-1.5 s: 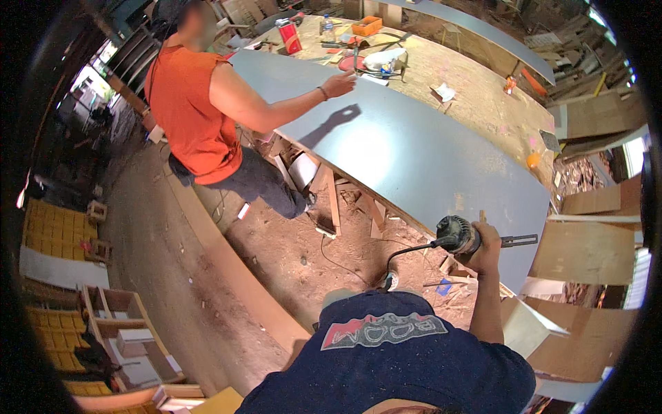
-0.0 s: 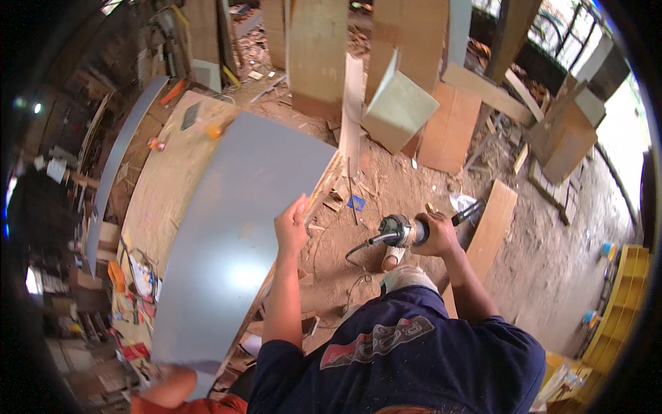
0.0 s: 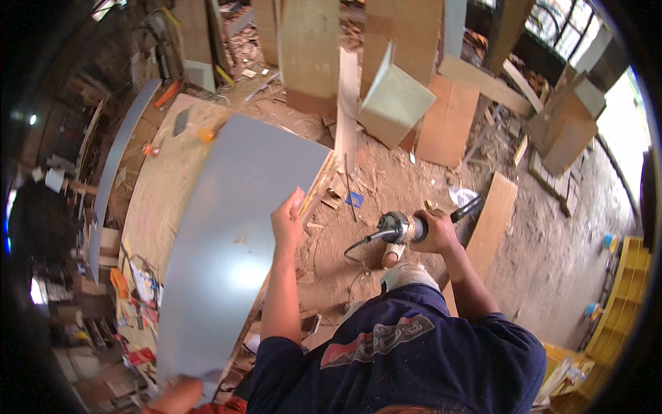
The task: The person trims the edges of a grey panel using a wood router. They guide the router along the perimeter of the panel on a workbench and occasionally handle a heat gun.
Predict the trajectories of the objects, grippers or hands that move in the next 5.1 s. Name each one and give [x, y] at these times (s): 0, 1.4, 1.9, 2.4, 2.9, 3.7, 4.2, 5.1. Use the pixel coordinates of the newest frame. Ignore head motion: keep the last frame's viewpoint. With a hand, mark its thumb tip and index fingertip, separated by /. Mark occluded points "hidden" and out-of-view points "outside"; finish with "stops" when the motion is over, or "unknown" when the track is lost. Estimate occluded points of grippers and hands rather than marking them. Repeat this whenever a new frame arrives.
corded wood trim router: [408, 229] [384, 191] [393, 189] [393, 189] [393, 189] [393, 189] hidden hidden
long grey laminated panel: [230, 240] hidden [221, 267] [221, 267] [221, 267] [232, 281] [224, 294] [219, 309]
left hand: [298, 200]/[299, 191] [325, 167]/[287, 158] [324, 177]/[290, 157] [310, 201]/[307, 184] [257, 367]/[256, 367] [227, 322]/[216, 323] [225, 317]/[211, 318] [224, 315]/[212, 315]
right hand: [414, 243]/[416, 218] [391, 198]/[390, 195] [386, 237]/[387, 232] [408, 231]/[406, 221] [387, 277]/[385, 268] [245, 298]/[229, 281] [309, 122]/[324, 102] [208, 240]/[198, 219]

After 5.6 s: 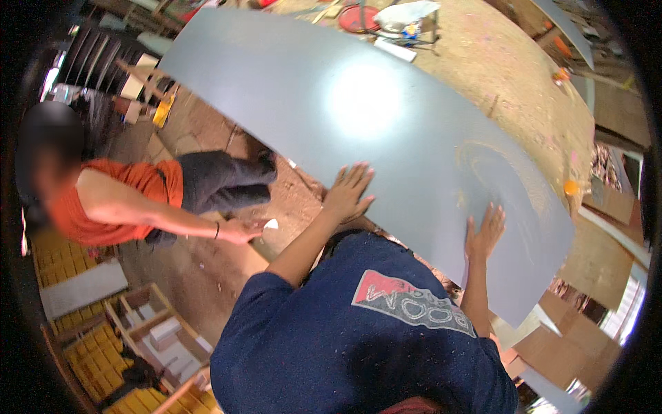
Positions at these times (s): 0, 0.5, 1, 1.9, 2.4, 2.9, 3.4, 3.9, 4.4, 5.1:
long grey laminated panel: [378, 140] [378, 140] [378, 140] [329, 112] [339, 99] [342, 99] [326, 113] [302, 201] [258, 240] [144, 90]
left hand: [370, 197]/[368, 169] [294, 188]/[286, 185] [299, 161]/[289, 155] [285, 152]/[273, 161] [288, 147]/[287, 161] [288, 152]/[300, 161] [266, 155]/[291, 140] [259, 203]/[289, 188] [235, 226]/[264, 221] [137, 181]/[144, 166]
right hand: [472, 218]/[493, 204] [517, 314]/[524, 326] [474, 175]/[498, 169] [461, 97]/[474, 118] [469, 97]/[484, 120] [471, 90]/[496, 118] [468, 145]/[515, 174] [381, 391]/outside outside [260, 356]/[307, 375]

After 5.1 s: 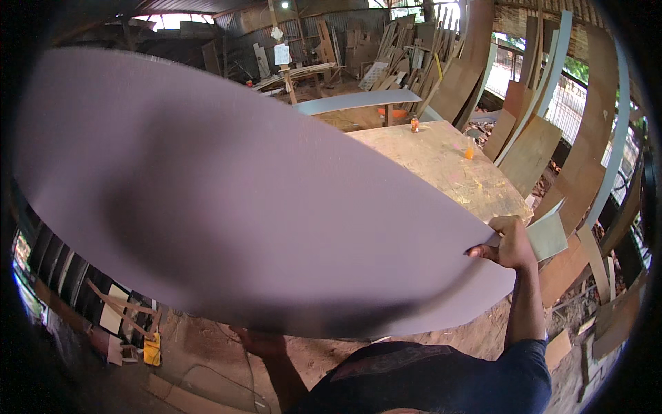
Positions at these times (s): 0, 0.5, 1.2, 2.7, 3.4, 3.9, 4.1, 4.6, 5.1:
long grey laminated panel: [259, 207] [243, 163] [291, 110] [383, 255] [387, 274] [386, 263] [393, 252] [395, 232] [395, 232]
left hand: [232, 327]/[242, 303] [172, 317]/[185, 288] [156, 265]/[167, 243] [330, 186]/[319, 190] [334, 207]/[323, 212] [329, 220]/[327, 218] [337, 267]/[332, 266] [353, 312]/[352, 308] [407, 302]/[408, 298]
right hand: [467, 258]/[487, 239] [458, 250]/[468, 228] [495, 207]/[484, 189] [370, 284]/[370, 291] [365, 284]/[366, 293] [367, 280]/[363, 293] [379, 283]/[380, 295] [437, 293]/[435, 301] [487, 283]/[481, 293]

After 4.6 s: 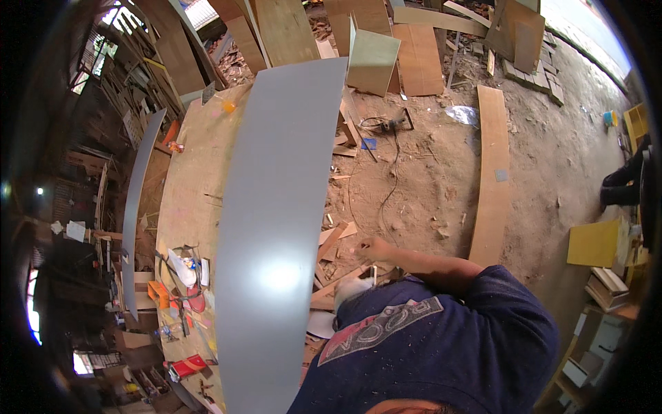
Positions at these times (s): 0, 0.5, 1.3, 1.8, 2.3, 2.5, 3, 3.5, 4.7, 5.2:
corded wood trim router: [393, 124] [393, 124] [393, 124] [396, 128] [400, 119] [403, 104] [423, 88] [366, 112] [244, 401] outside
left hand: [330, 336]/[326, 334] [344, 283]/[341, 279] [310, 79]/[293, 75] [302, 72]/[278, 79] [313, 71]/[291, 76] [315, 74]/[296, 74] [331, 107]/[312, 105] [378, 263]/[367, 268] outside/[386, 413] outside
right hand: [351, 255]/[360, 254] [376, 189]/[383, 195] [402, 110]/[406, 116] [401, 131]/[404, 129] [408, 123]/[412, 121] [409, 110]/[417, 109] [440, 94]/[434, 84] [390, 131]/[381, 126] outside/[231, 402] outside

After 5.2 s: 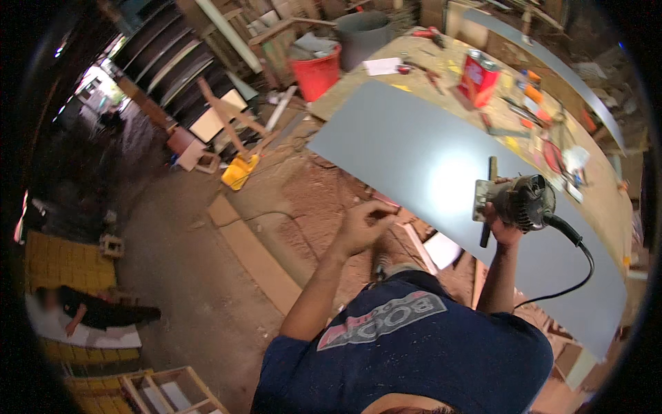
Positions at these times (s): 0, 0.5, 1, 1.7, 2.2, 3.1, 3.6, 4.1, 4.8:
corded wood trim router: [514, 203] [414, 138] [332, 134] [267, 156] [292, 163] [289, 154] [262, 169] [265, 161] [304, 127]
left hand: [396, 220]/[395, 214] [379, 99]/[400, 85] [326, 102]/[343, 106] [271, 142]/[278, 150] [371, 129]/[392, 116] [369, 123]/[388, 112] [335, 149]/[337, 157] [353, 91]/[343, 94] [379, 123]/[399, 111]
right hand: [485, 206]/[502, 183] [415, 138]/[423, 131] [334, 150]/[359, 143] [267, 161]/[290, 170] [299, 151]/[311, 163] [300, 159]/[309, 164] [275, 164]/[279, 178] [278, 156]/[283, 168] [312, 130]/[320, 137]

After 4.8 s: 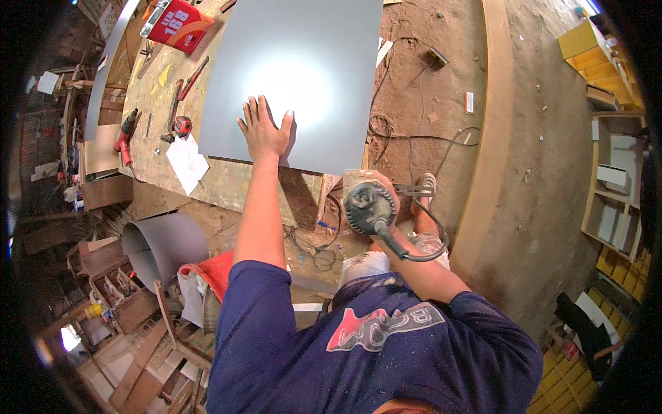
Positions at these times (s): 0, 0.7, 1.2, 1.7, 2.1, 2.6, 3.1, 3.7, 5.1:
corded wood trim router: [369, 205] [348, 198] [356, 136] [357, 64] [357, 25] outside hidden hidden outside
right hand: [365, 191]/[367, 173] [342, 182]/[357, 164] [342, 139]/[363, 117] [335, 90]/[366, 60] [342, 44]/[374, 25] [350, 4]/outside outside outside outside

